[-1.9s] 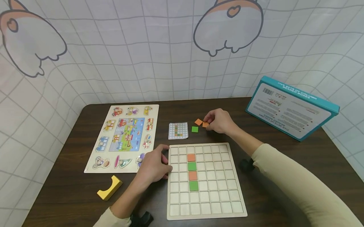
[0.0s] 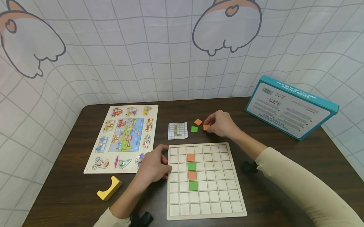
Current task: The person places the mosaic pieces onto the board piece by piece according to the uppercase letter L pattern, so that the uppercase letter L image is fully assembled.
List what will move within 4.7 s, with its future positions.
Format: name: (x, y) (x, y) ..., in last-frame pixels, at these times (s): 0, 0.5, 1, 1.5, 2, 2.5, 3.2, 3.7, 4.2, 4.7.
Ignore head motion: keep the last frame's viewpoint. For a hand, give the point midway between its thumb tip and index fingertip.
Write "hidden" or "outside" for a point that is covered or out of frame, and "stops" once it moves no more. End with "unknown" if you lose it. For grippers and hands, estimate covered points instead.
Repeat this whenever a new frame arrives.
orange square mosaic tile: (206, 127) (205, 132) (204, 136) (204, 141) (203, 148) (201, 160) (198, 180) (195, 191) (195, 194) (194, 195)
right hand: (205, 128) (204, 132) (204, 136) (203, 141) (202, 149) (200, 159) (198, 178) (196, 189) (196, 192) (195, 194)

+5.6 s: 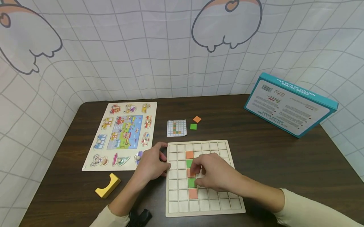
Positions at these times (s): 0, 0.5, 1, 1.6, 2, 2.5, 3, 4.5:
green square mosaic tile: (193, 127) (193, 127) (193, 127) (193, 127) (193, 127) (194, 127) (195, 127) (200, 136)
right hand: (194, 177) (196, 152) (196, 134) (194, 127) (193, 127) (193, 127) (195, 127) (199, 137)

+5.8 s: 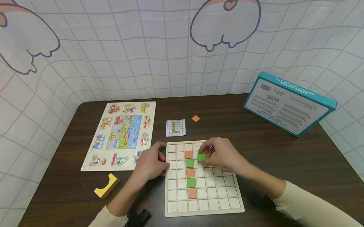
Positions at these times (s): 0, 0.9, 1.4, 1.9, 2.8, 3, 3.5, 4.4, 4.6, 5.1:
green square mosaic tile: (201, 157) (202, 179) (202, 189) (203, 192) stops
right hand: (201, 156) (202, 178) (203, 188) (203, 189) (202, 190) (202, 186) (204, 164) (203, 127) (200, 123) (197, 119)

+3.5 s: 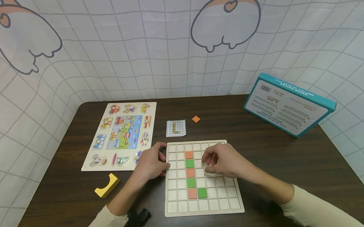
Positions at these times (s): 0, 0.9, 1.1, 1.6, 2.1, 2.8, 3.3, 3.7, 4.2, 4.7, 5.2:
orange square mosaic tile: (196, 119) (196, 119) (196, 119) (196, 119) (196, 119) (197, 119) (199, 120) (200, 123) (203, 129) (204, 138) (207, 153)
right hand: (204, 165) (203, 127) (201, 123) (198, 119) (195, 120) (195, 120) (197, 121) (198, 123) (201, 129) (202, 139) (205, 153)

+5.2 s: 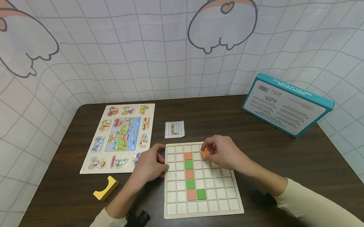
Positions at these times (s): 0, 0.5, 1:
orange square mosaic tile: (205, 154) (209, 166) hidden
right hand: (203, 154) (207, 166) unknown

